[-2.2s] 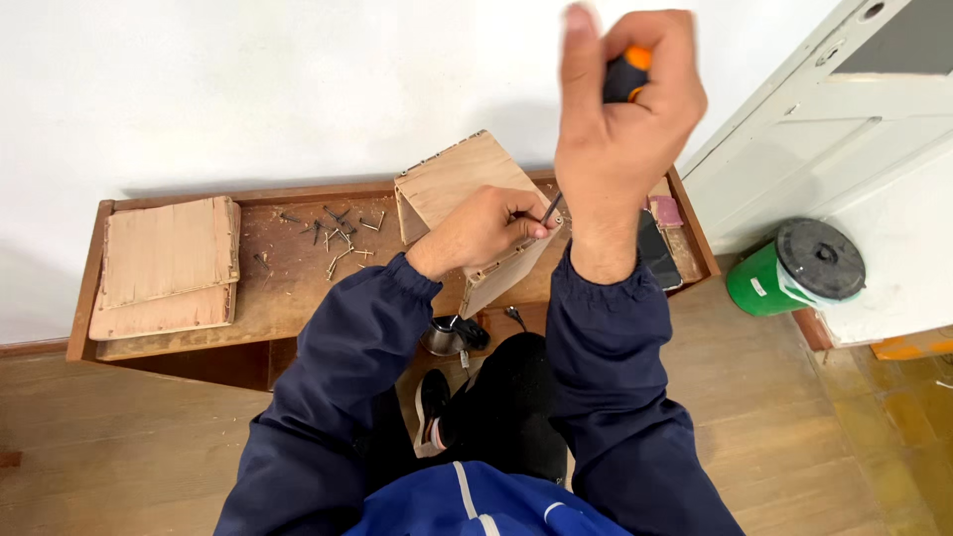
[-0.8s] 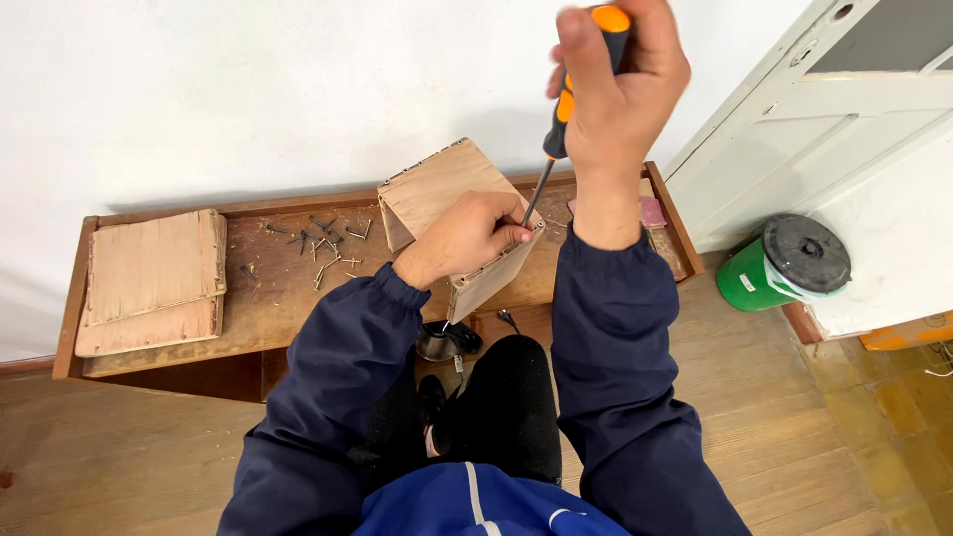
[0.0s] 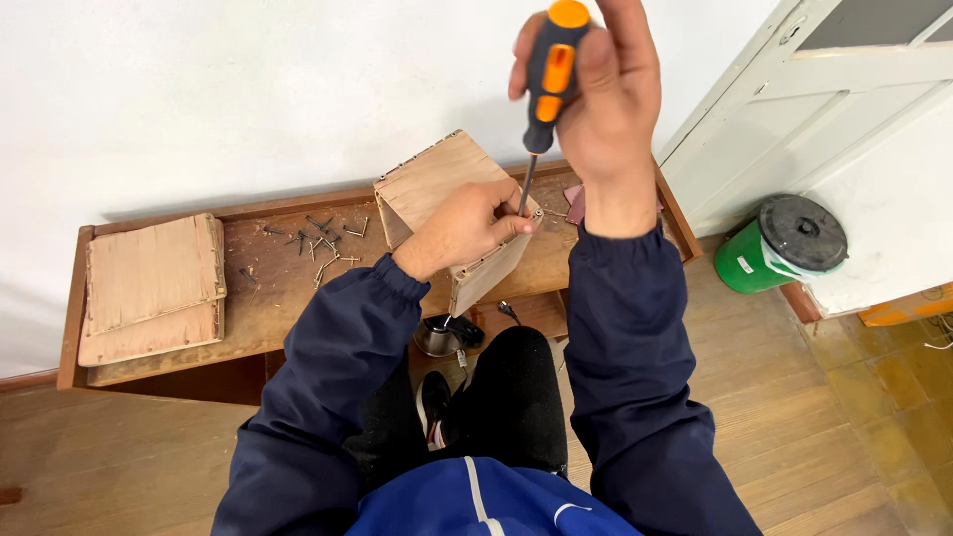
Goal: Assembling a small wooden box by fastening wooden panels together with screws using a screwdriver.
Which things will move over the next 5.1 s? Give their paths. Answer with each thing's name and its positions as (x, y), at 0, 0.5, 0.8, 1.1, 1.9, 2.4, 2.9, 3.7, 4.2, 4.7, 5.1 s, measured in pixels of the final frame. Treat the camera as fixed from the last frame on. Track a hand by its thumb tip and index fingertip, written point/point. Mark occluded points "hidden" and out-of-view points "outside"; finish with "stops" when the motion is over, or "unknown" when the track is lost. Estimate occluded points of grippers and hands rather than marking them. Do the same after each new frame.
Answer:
black and orange screwdriver: (545, 110) (531, 104) (535, 101) (522, 112) (537, 99) (535, 90) (548, 105) (545, 102) (549, 103) (564, 87) (576, 80)
left hand: (532, 223)/(501, 223) (518, 213)/(524, 223) (534, 217)/(503, 219) (537, 221)/(505, 220) (521, 213)/(537, 217) (516, 213)/(532, 221) (534, 219)/(501, 221) (536, 222)/(511, 223) (515, 214)/(538, 218) (539, 227)/(512, 217) (543, 229)/(526, 214)
right hand: (599, 43)/outside (539, 45)/outside (586, 32)/(532, 22) (549, 66)/(533, 10) (591, 48)/(551, 1) (510, 89)/(546, 18) (578, 75)/(542, 20) (601, 61)/(539, 36) (602, 65)/(577, 2) (540, 79)/(544, 26) (551, 73)/(552, 24)

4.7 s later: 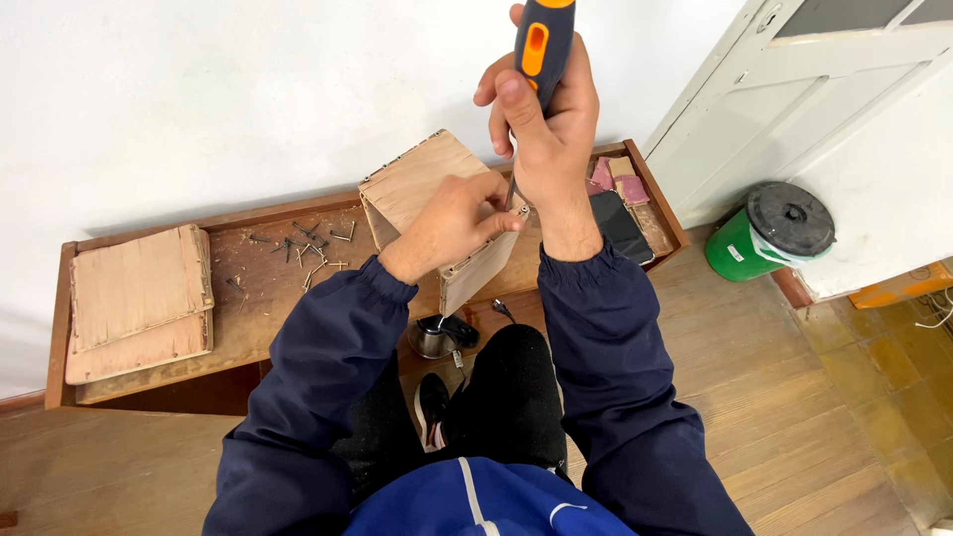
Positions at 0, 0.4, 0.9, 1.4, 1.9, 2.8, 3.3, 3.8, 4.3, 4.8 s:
black and orange screwdriver: (538, 82) (549, 74) (550, 70) (590, 95) (604, 123) (668, 139) (631, 87) (582, 97) stops
joined plywood box panels: (427, 186) (433, 182) (432, 183) (432, 192) (432, 192) (433, 210) (438, 205) (441, 206) (438, 204) (433, 196)
plywood side panel: (478, 270) (478, 269) (478, 272) (478, 271) (478, 271) (487, 267) (487, 266) (487, 266) (480, 270) (482, 297)
small metal screw: hidden hidden (502, 226) (482, 219) (305, 247) hidden hidden hidden hidden hidden
left hand: (522, 224)/(497, 215) (527, 225)/(510, 211) (510, 232)/(498, 232) (501, 227)/(483, 220) (298, 248)/(296, 248) (468, 286)/(458, 258) (468, 282)/(451, 294) (466, 281)/(454, 290) (398, 263)/(397, 258) (546, 212)/(531, 163)
right hand: (512, 75)/(515, 22) (524, 69)/(523, 20) (530, 66)/(527, 25) (617, 72)/(579, 25) (617, 127)/(582, 89) (681, 119)/(649, 134) (623, 69)/(604, 91) (601, 86)/(582, 52) (604, 92)/(596, 56) (614, 83)/(590, 62)

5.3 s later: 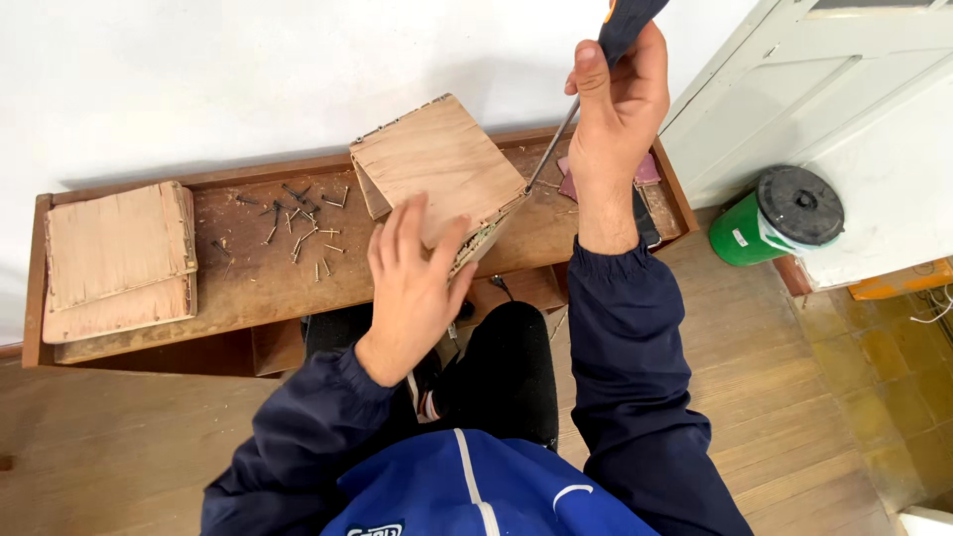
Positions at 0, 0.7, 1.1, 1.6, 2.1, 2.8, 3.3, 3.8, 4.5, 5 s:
black and orange screwdriver: (600, 57) (584, 61) (582, 60) (575, 55) (577, 61) (582, 60) (588, 51) (561, 148) (534, 179) (573, 156)
left hand: (469, 260)/(464, 224) (450, 256)/(432, 224) stops
right hand: (589, 43)/(608, 16) (595, 59)/(616, 8) (608, 58)/(620, 5) (563, 73)/(613, 8) (603, 62)/(613, 17) (610, 63)/(611, 15) (586, 67)/(623, 13) (525, 164)/(533, 165) (524, 191)/(541, 181) (544, 167)/(550, 169)

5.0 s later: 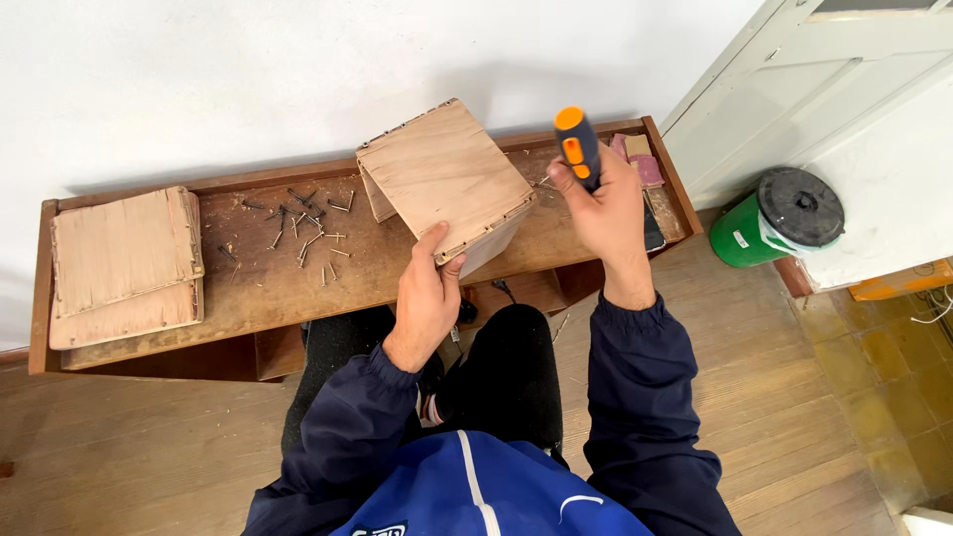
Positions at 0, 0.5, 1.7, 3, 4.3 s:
black and orange screwdriver: (581, 156) (570, 183) (584, 252) (562, 273) (670, 237)
joined plywood box panels: (444, 177) (441, 178) (478, 226) (473, 239) (438, 219)
plywood side panel: (490, 244) (491, 264) (109, 238) stops
left hand: (459, 254)/(442, 224) (456, 264)/(440, 230) (68, 295)/(57, 279) (275, 245)/(269, 240) (417, 261)/(420, 223)
right hand: (551, 168)/(558, 170) (541, 193)/(544, 193) (565, 246)/(569, 246) (541, 266)/(543, 265) (675, 209)/(682, 203)

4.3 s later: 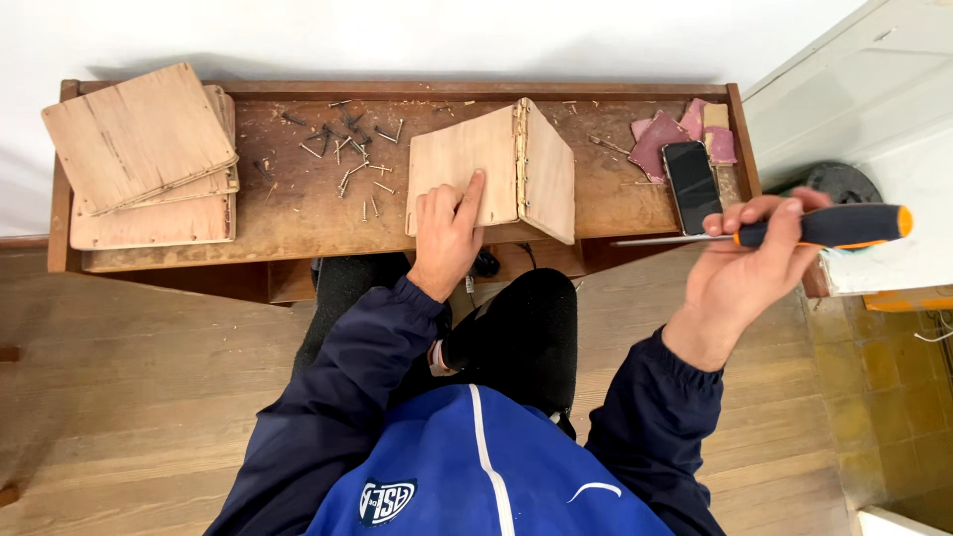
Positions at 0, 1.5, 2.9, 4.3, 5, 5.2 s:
black and orange screwdriver: (774, 232) (715, 156) (715, 159) (721, 170) stops
left hand: (466, 212)/(480, 172) (465, 220)/(483, 165) (466, 222)/(482, 167) (465, 221)/(483, 165) (536, 204)/(535, 198) (538, 203)/(531, 202)
right hand: (790, 203)/(798, 197) (705, 139)/(721, 142) (732, 175)/(758, 134) (722, 169)/(760, 140) (732, 187)/(767, 155) (736, 188)/(768, 150)

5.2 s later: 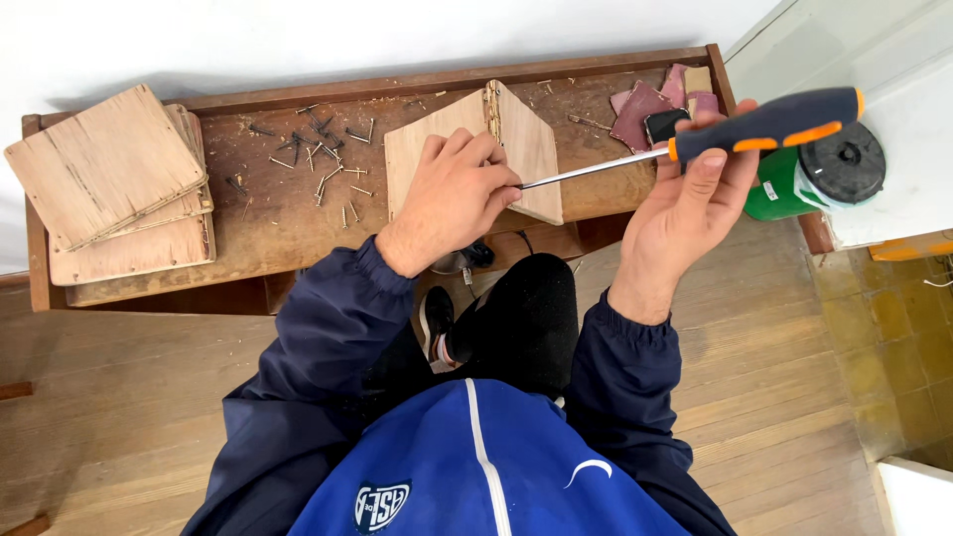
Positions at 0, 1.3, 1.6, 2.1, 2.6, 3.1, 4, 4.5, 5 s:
black and orange screwdriver: (703, 141) (722, 153) (694, 115) (680, 117) (682, 110) (680, 95) (673, 90) (679, 106) (676, 99)
small metal screw: (517, 188) (508, 186) (437, 179) (330, 170) hidden hidden hidden hidden hidden
left hand: (518, 190)/(512, 190) (538, 190)/(505, 187) (489, 162)/(470, 164) (342, 163)/(336, 159) (427, 203)/(426, 180) (434, 226)/(424, 177) (440, 231)/(424, 176) stops
right hand: (718, 155)/(750, 111) (771, 143)/(747, 118) (748, 96)/(718, 83) (736, 96)/(704, 87) (703, 84)/(720, 72) (705, 69)/(712, 54) (675, 81)/(680, 65) (684, 124)/(722, 44) (761, 61)/(826, 23)

